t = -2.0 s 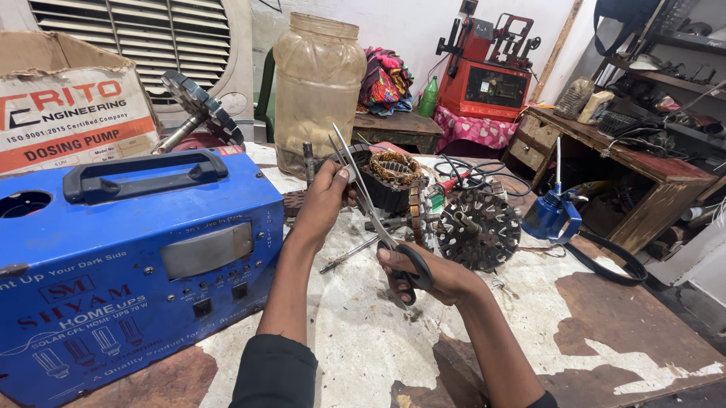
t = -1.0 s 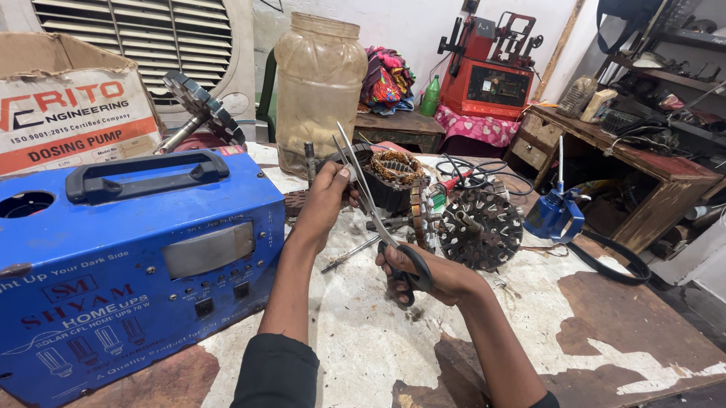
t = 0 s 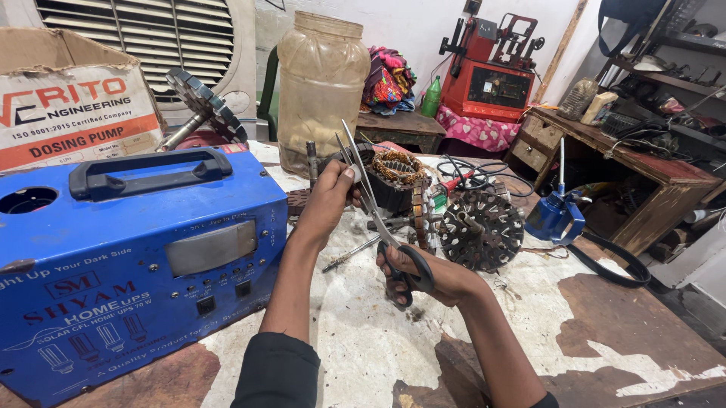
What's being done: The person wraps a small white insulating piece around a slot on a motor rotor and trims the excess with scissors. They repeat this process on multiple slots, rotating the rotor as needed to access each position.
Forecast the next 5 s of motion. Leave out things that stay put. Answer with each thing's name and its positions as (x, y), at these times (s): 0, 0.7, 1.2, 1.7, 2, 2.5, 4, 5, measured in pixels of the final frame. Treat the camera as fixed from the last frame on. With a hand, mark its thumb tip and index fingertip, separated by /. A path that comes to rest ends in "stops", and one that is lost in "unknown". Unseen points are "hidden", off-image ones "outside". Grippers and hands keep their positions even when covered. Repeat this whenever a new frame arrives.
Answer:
left hand: (350, 169)/(357, 178) (349, 167)/(358, 173) (349, 166)/(359, 170) (352, 171)/(361, 178) (350, 170)/(357, 177) (351, 170)/(356, 178) (345, 161)/(352, 166) (338, 157)/(339, 155)
right hand: (391, 248)/(383, 267) (379, 254)/(393, 268) (383, 264)/(388, 263) (388, 246)/(393, 270) (394, 247)/(390, 274) (391, 247)/(387, 271) (362, 257)/(384, 249) (358, 260)/(402, 253)

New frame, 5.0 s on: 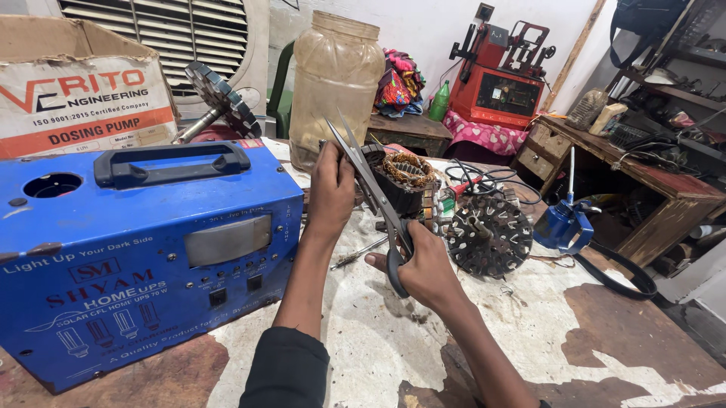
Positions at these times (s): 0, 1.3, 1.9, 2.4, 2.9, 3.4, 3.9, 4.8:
large black-handled scissors: (390, 220) (392, 217) (392, 217) (388, 247) (394, 269) (372, 269) stops
small white insulating piece: hidden hidden (373, 159) (378, 152) (391, 178) (423, 209) (428, 218) (417, 218)
round slotted motor rotor: (431, 212) (431, 212) (431, 212) (431, 212) (431, 212) (431, 212) (431, 212) (418, 247)
left hand: (348, 157)/(349, 155) (361, 154)/(364, 154) (374, 154)/(379, 160) (376, 149)/(383, 152) (388, 175)/(394, 175) (417, 206)/(422, 209) (425, 215)/(424, 217) (412, 220)/(401, 213)
right hand: (364, 260)/(407, 255) (364, 256)/(402, 251) (364, 252)/(399, 254) (378, 275)/(407, 264) (413, 289)/(393, 257) (424, 223)/(430, 202) (434, 221)/(434, 213) (425, 220)/(424, 209)

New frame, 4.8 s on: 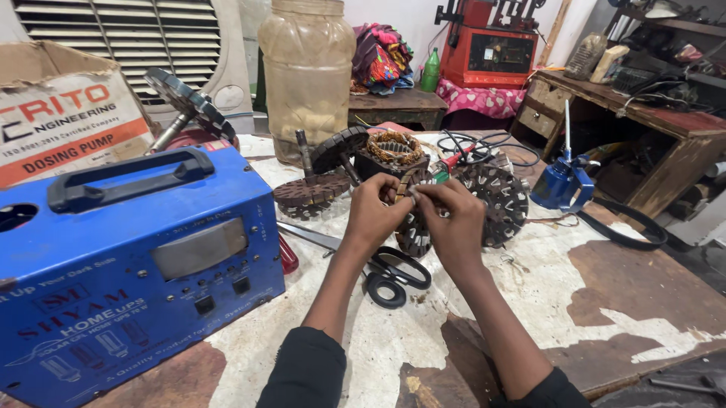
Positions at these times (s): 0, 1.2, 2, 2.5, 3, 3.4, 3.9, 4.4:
small white insulating piece: (413, 196) (409, 183) (408, 184) (385, 179) (362, 174) (353, 161) (359, 160) (378, 166)
round slotted motor rotor: (413, 227) (412, 223) (417, 214) (416, 208) (375, 209) stops
left hand: (409, 198)/(398, 193) (413, 188)/(399, 179) (413, 183)/(400, 185) (415, 185)/(395, 184) (366, 174)/(351, 176) (353, 160)/(352, 169) (364, 163)/(366, 167) (377, 166)/(372, 164)
right hand: (420, 197)/(419, 187) (416, 195)/(409, 171) (408, 235)/(409, 160) (410, 236)/(417, 158) (417, 199)/(413, 185) (420, 225)/(421, 217) (390, 391)/(364, 388) outside/(374, 376)

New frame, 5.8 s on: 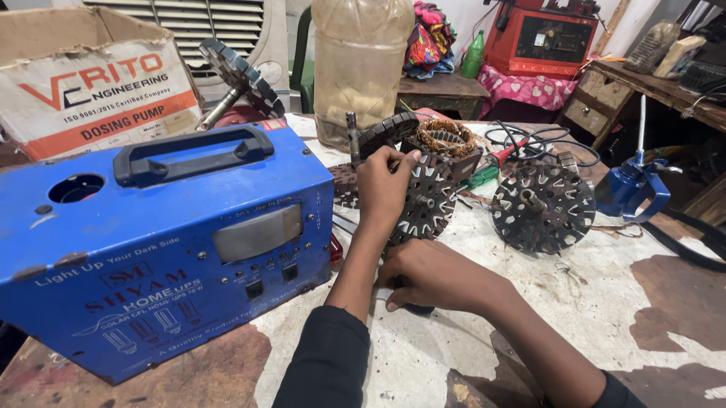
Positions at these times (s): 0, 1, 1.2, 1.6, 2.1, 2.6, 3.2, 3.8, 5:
large black-handled scissors: (383, 275) (383, 275) (383, 275) (397, 258) (396, 252) (468, 156) (464, 163) (459, 167) (446, 170)
small white insulating piece: (417, 153) (459, 174) (446, 164) (396, 124) (371, 124) (357, 95) (402, 131) (415, 130) hidden
left hand: (416, 153)/(402, 163) (449, 181)/(453, 167) (441, 162)/(442, 158) (391, 127)/(386, 121) (367, 129)/(365, 123) (356, 103)/(352, 89) (410, 129)/(406, 124) (408, 126)/(413, 120) (395, 134)/(404, 128)
right hand: (394, 308)/(384, 291) (466, 173)/(452, 183) (446, 183)/(438, 201) (407, 298)/(408, 247) (406, 287)/(406, 241) (478, 210)/(458, 170) (430, 211)/(457, 172) (412, 227)/(456, 172) (409, 232)/(450, 174)

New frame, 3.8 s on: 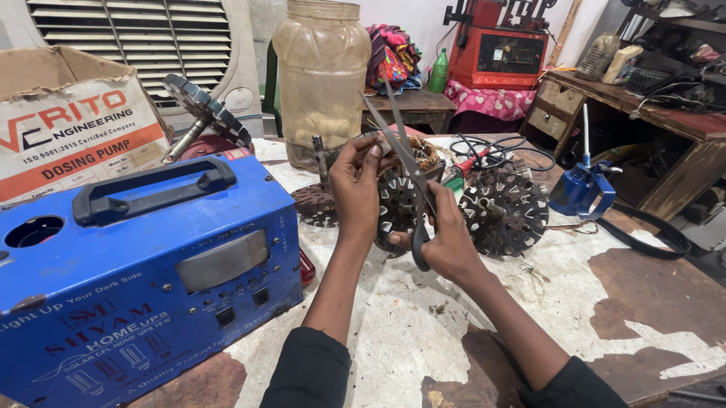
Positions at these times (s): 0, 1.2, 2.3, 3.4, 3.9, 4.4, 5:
large black-handled scissors: (419, 181) (407, 185) (405, 198) (418, 187) (407, 184) (417, 179) (412, 180)
small white insulating piece: (382, 147) hidden hidden (368, 152) hidden hidden hidden
left hand: (375, 144)/(380, 138) (364, 152)/(372, 146) (353, 149)/(358, 152) (367, 150)/(372, 136) (359, 143)/(363, 132) (377, 146)/(380, 134) (364, 154)/(364, 139)
right hand: (387, 241)/(426, 185) (385, 246)/(420, 186) (410, 245)/(409, 201) (396, 233)/(421, 185) (386, 250)/(425, 183) (390, 238)/(435, 179) (388, 240)/(433, 178)

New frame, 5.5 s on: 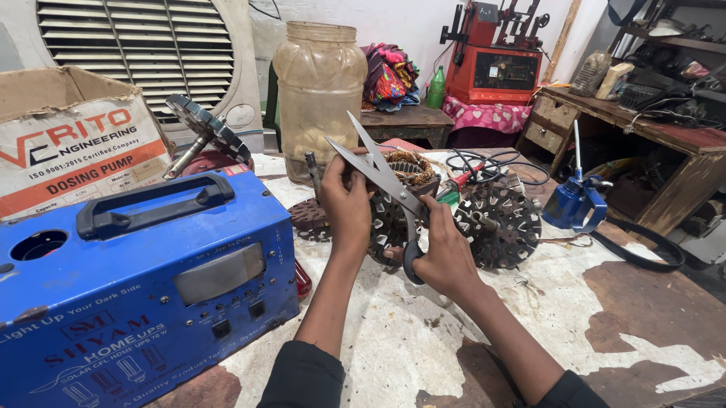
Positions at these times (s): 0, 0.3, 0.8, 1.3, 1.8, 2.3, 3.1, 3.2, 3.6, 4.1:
large black-handled scissors: (404, 196) (402, 195) (405, 194) (405, 194) (405, 199) (413, 197) (429, 207) (428, 209) (430, 225) (430, 225)
small white insulating piece: hidden hidden hidden hidden hidden (365, 158) (380, 173) (384, 179) (414, 216) (409, 211)
left hand: (361, 166)/(365, 154) (361, 166)/(365, 155) (359, 167)/(365, 150) (363, 165)/(369, 148) (358, 158)/(360, 146) (362, 158)/(363, 144) (374, 174)/(373, 163) (381, 178)/(376, 171) (406, 212)/(407, 203) (400, 209)/(404, 195)
right hand: (387, 254)/(426, 195) (387, 253)/(422, 196) (387, 253)/(421, 197) (385, 255)/(418, 198) (393, 248)/(411, 203) (404, 236)/(424, 203) (439, 229)/(442, 218) (431, 226)/(440, 214) (409, 227)/(416, 195) (415, 223)/(417, 209)

